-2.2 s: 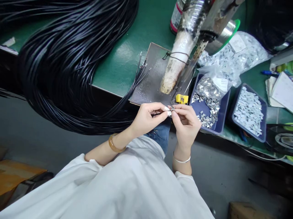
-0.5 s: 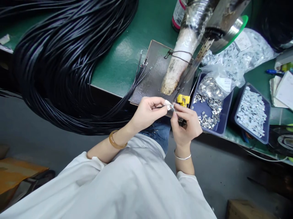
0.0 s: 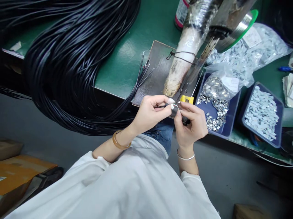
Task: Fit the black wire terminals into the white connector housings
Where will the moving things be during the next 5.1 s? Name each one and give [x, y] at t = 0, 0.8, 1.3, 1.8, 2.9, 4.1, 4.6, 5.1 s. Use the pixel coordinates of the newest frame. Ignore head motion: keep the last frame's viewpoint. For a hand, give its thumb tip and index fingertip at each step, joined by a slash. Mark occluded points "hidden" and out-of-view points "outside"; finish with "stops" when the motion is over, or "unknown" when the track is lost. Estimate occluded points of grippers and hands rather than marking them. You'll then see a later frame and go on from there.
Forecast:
clear plastic bag of metal terminals: [223, 84] [223, 84] [223, 84] [223, 84] [223, 84] [219, 90] [224, 86] [234, 94]
small metal terminal: [176, 105] [176, 107] [176, 104] [175, 112] [177, 107] hidden hidden hidden
left hand: [174, 107]/[174, 108] [172, 109]/[174, 110] [174, 106]/[174, 108] [173, 113]/[171, 114] [171, 108]/[174, 109] [128, 114]/[132, 109] [192, 151]/[196, 148] [210, 140]/[205, 136]
right hand: [177, 112]/[177, 112] [176, 113]/[177, 113] [177, 111]/[177, 110] [179, 115]/[180, 115] [175, 112]/[176, 111] [221, 90]/[225, 90] [235, 79]/[235, 81] [257, 87]/[257, 91]

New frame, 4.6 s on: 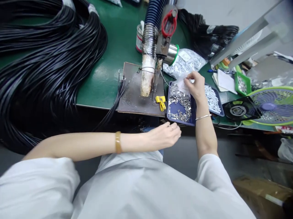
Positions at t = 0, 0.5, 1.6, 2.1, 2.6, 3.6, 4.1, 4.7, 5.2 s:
clear plastic bag of metal terminals: [181, 85] [187, 88] [183, 79] stops
thin black cable: hidden hidden hidden [116, 86] [145, 123] [148, 113] [148, 114] [145, 111] [144, 111]
small metal terminal: hidden hidden hidden hidden hidden [161, 105] [159, 109] [154, 108] [153, 108]
left hand: [175, 133]/[178, 131] [186, 123]/[182, 122] [147, 102]/[150, 105] [118, 102]/[118, 99] [147, 126]/[152, 124] [160, 113]/[156, 112] [159, 114]/[158, 113] [155, 110]/[154, 111] [154, 111]/[151, 112]
right hand: [185, 80]/[186, 80] [196, 81]/[197, 84] [190, 97]/[192, 97] [190, 102]/[192, 95] [190, 105]/[192, 98] [165, 107]/[165, 108] [159, 111]/[159, 111] [163, 109]/[162, 108] [159, 109]/[161, 109]

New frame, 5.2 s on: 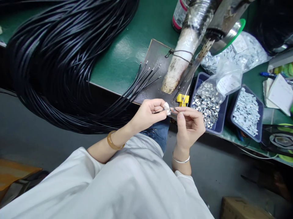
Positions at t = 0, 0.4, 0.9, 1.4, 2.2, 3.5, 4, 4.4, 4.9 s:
thin black cable: [159, 111] [158, 107] [159, 104] [160, 103] [160, 101] [161, 102] [160, 103] [160, 104] [161, 105]
small metal terminal: [172, 110] [172, 107] [174, 103] stops
left hand: [172, 114]/[167, 114] [172, 110]/[168, 111] [173, 105]/[171, 108] [174, 104]/[172, 105] [174, 103]/[172, 104] [174, 104]/[168, 105] [172, 105]/[169, 105] stops
right hand: [179, 114]/[181, 114] [176, 113]/[178, 113] [175, 111]/[176, 112] [175, 109]/[176, 109] [175, 108]/[175, 109] [174, 109]/[175, 109] stops

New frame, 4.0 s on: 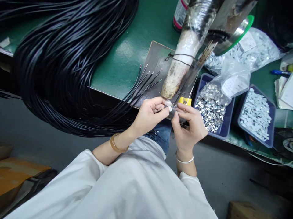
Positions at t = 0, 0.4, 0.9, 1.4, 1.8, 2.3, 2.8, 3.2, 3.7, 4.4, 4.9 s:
thin black cable: [160, 108] [160, 109] [161, 110] [161, 113] [159, 120] [164, 121] [159, 113] [159, 110] [159, 111] [154, 109] hidden
small metal terminal: [175, 106] [175, 107] [175, 108] [176, 111] [176, 119] [174, 119] [175, 110] [175, 106] [176, 108] hidden hidden
left hand: [173, 110]/[169, 110] [173, 110]/[169, 110] [171, 110]/[170, 111] [172, 114]/[172, 115] [173, 121]/[172, 128] [168, 123]/[175, 121] [174, 113]/[173, 113] [173, 109]/[173, 110] [173, 110]/[173, 110] [159, 113]/[160, 108] [139, 88]/[140, 84]
right hand: [175, 114]/[175, 114] [174, 114]/[174, 114] [175, 112]/[175, 112] [177, 115]/[177, 114] [184, 118]/[186, 119] [175, 119]/[175, 121] [178, 118]/[180, 118] [176, 113]/[177, 114] [175, 114]/[177, 116] [199, 118]/[202, 120] [201, 111]/[201, 114]

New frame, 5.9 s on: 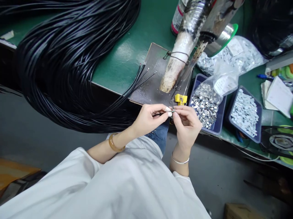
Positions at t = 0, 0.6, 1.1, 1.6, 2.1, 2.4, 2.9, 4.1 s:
thin black cable: [159, 113] [157, 112] [156, 109] [157, 107] [159, 104] [158, 101] stops
small metal terminal: [173, 110] [173, 109] [169, 110] [170, 108] [171, 104] [172, 101] stops
left hand: [172, 115]/[172, 116] [174, 112]/[170, 117] [173, 112]/[167, 114] [169, 109]/[168, 112] [171, 105]/[170, 108] [171, 103]/[169, 104] [170, 103]/[169, 104] [169, 103]/[171, 104]
right hand: [174, 112]/[173, 112] [176, 113]/[175, 114] [179, 115]/[180, 115] [179, 113]/[180, 113] [172, 112]/[172, 113] [173, 109]/[174, 109] [172, 108]/[173, 109] [172, 108]/[172, 107]

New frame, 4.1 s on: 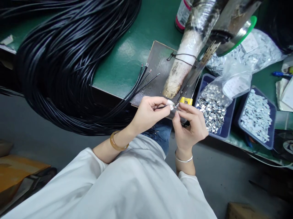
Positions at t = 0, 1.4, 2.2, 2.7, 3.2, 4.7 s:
thin black cable: [161, 106] [161, 108] [161, 107] [159, 107] [161, 108] [168, 120]
small metal terminal: [176, 106] [176, 107] [175, 106] [173, 106] [176, 107] [179, 116]
left hand: [173, 108]/[175, 109] [173, 110]/[171, 111] [173, 109]/[173, 110] [172, 108]/[173, 110] [177, 111]/[172, 111] [171, 121]/[177, 120]
right hand: [176, 113]/[176, 113] [176, 114]/[176, 114] [176, 114]/[177, 115] [175, 113]/[175, 115] [177, 113]/[177, 114] [184, 115]/[182, 117]

